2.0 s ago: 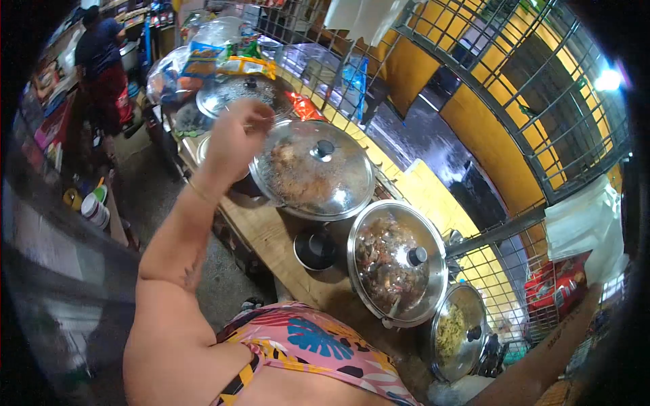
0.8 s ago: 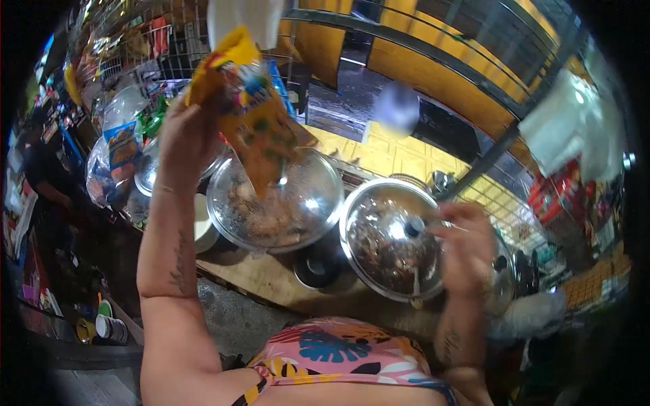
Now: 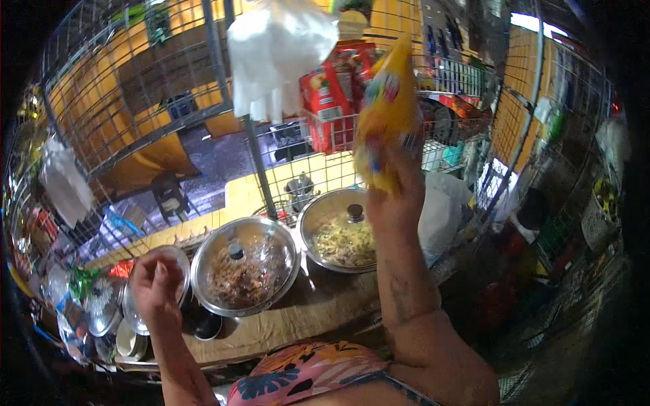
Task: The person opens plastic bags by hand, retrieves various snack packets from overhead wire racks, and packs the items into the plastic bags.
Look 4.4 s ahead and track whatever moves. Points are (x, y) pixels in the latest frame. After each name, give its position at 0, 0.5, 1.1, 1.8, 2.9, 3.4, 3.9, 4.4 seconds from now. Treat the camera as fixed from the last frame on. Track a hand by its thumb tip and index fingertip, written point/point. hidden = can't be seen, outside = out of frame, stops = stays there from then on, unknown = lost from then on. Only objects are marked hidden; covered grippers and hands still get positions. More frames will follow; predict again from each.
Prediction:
yellow snack packet: (388, 114) (310, 25) (338, 26) (360, 5) hidden (346, 15) stops
green pack of plastic gloves: (351, 14) (351, 14) hidden hidden outside outside outside outside
left hand: (163, 264)/(163, 259) (189, 295)/(187, 297) (203, 286)/(202, 288) (196, 293)/(195, 295) (209, 293)/(207, 294) (214, 292)/(212, 292) (216, 295)/(215, 295) (267, 268)/(266, 261)
right hand: (389, 148)/(395, 122) (305, 48)/(325, 27) (346, 29)/(338, 26) (355, 15)/(382, 13) (347, 8)/(346, 2) (373, 2)/outside (387, 11)/outside (377, 18)/outside

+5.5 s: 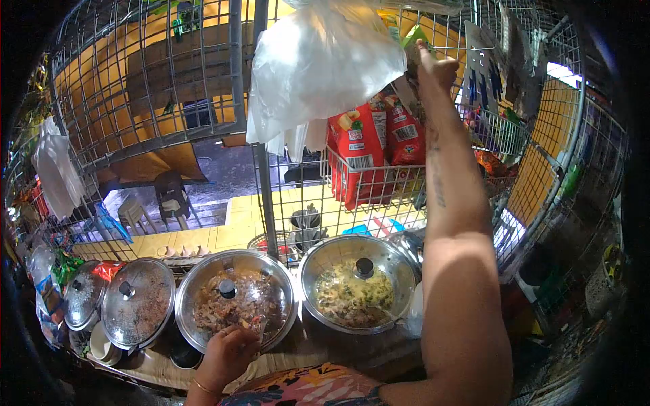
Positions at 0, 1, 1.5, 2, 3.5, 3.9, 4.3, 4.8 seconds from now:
green pack of plastic gloves: (414, 49) (407, 22) (424, 47) (408, 42) (412, 35) (397, 31) (394, 48) (395, 43)
clear plastic pack with pale green label: (427, 6) (427, 6) (427, 6) (427, 6) outside (409, 3) (406, 5) outside
left hand: (256, 346)/(253, 341) (243, 335)/(239, 329) (241, 325)/(238, 322) (253, 275)/(257, 262) outside (331, 3)/outside (332, 3)/outside outside
right hand: (414, 38)/(447, 58) (419, 2)/outside (418, 9)/(424, 1) (424, 6)/outside outside outside (412, 5)/(406, 1) outside

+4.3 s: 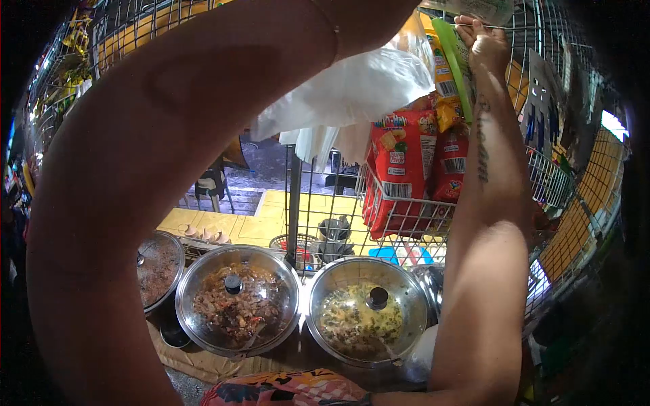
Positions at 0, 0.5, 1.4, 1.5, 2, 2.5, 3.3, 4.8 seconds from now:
clear plastic pack with pale green label: (472, 8) outside outside outside outside outside outside outside
right hand: (477, 21)/(471, 16) (462, 10)/(462, 8) (474, 13)/(476, 10) (475, 12)/(477, 9) (471, 13)/(465, 14) (463, 9)/(460, 8) (467, 10)/(467, 14) (467, 28)/(467, 27)

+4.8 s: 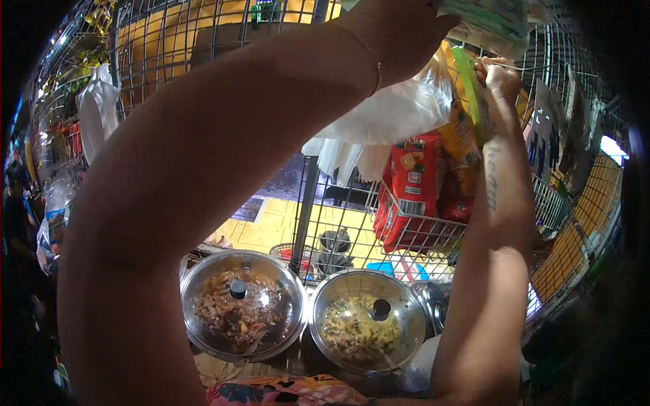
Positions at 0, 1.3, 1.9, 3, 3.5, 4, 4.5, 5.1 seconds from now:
yellow snack packet: (460, 132) (460, 132) (460, 132) (460, 132) (460, 132) (460, 132) (343, 340) (423, 335)
green pack of plastic gloves: (470, 89) (468, 74) (464, 85) (461, 78) (467, 88) hidden hidden (529, 101)
clear plastic pack with pale green label: (487, 26) (488, 30) (494, 40) (489, 30) (491, 42) hidden hidden hidden
left hand: (420, 31)/(445, 10) (422, 28)/(451, 7) (423, 37)/(450, 13) (415, 22)/outside (416, 27)/(448, 2) unknown
right hand: (483, 58)/(483, 57) (492, 36)/(493, 32) (476, 46)/(475, 43) (488, 36)/(492, 36) (486, 41)/(486, 40) unknown

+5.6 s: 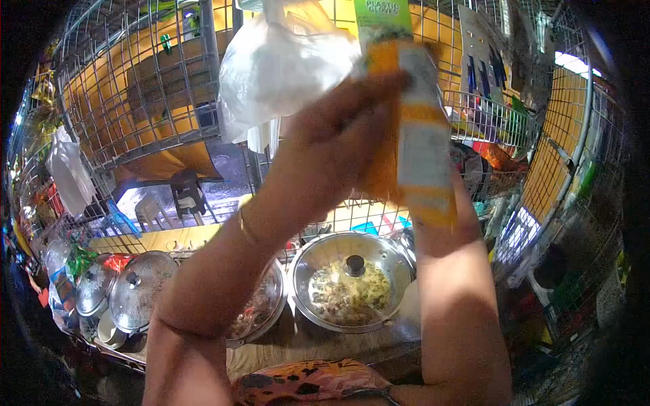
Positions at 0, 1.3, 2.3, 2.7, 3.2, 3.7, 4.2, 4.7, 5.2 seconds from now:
yellow snack packet: (408, 132) (354, 76) hidden hidden hidden hidden hidden hidden hidden
purple snack packet: (483, 124) (483, 124) (483, 124) (483, 124) (483, 124) (480, 112) (477, 86) (414, 279) (321, 311)
left hand: (379, 115)/(393, 89) (359, 129)/(368, 110) (254, 387)/(257, 382) (233, 386)/(235, 382) (272, 378)/(273, 374) (380, 335)/(382, 329) (346, 317)/(347, 310) (411, 304)/(365, 243) (344, 315)/(322, 294)
right hand: (375, 58)/(386, 58) (379, 99)/(382, 75) (274, 390)/(273, 383) (241, 390)/(242, 381) (370, 357)/(361, 338) (477, 86)/(475, 77) (491, 74)/(482, 64) (461, 255)/(447, 247) (468, 95)/(462, 90)

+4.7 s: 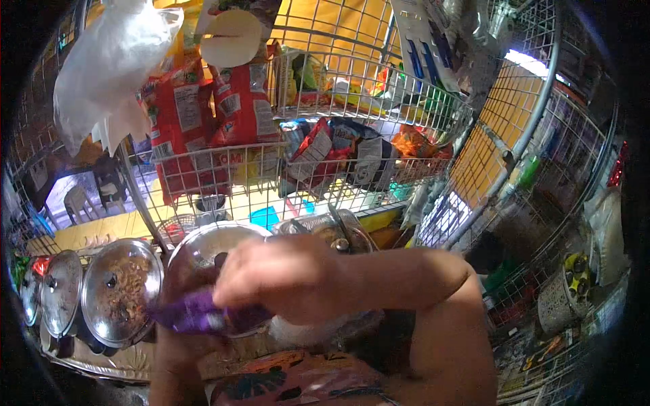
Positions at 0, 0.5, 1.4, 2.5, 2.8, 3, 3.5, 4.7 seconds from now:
yellow snack packet: hidden hidden hidden (255, 65) (255, 65) (255, 65) (255, 65) (262, 81)
purple snack packet: (203, 313) (170, 314) (183, 327) (170, 349) (168, 366) (163, 369) (165, 375) (141, 352)
dark green and red snack packet: hidden hidden (204, 268) (194, 321) (198, 338) (183, 336) (199, 356) (177, 329)
green and silver snack packet: (301, 77) (301, 77) (301, 77) (340, 75) (349, 61) (357, 50) hidden hidden
left hand: (219, 336)/(181, 254) (196, 324)/(172, 300) (196, 285)/(208, 251) (146, 343)/(149, 314) (145, 360)/(146, 329) (140, 372)/(139, 340) (161, 377)/(164, 350) (143, 358)/(143, 327)
right hand: (248, 299)/(222, 287) (375, 68)/(371, 62) (265, 305)/(251, 287) (352, 65)/(343, 65) (366, 33)/(360, 34) (379, 19)/(374, 20) (256, 305)/(221, 286) (232, 72)/(237, 30)

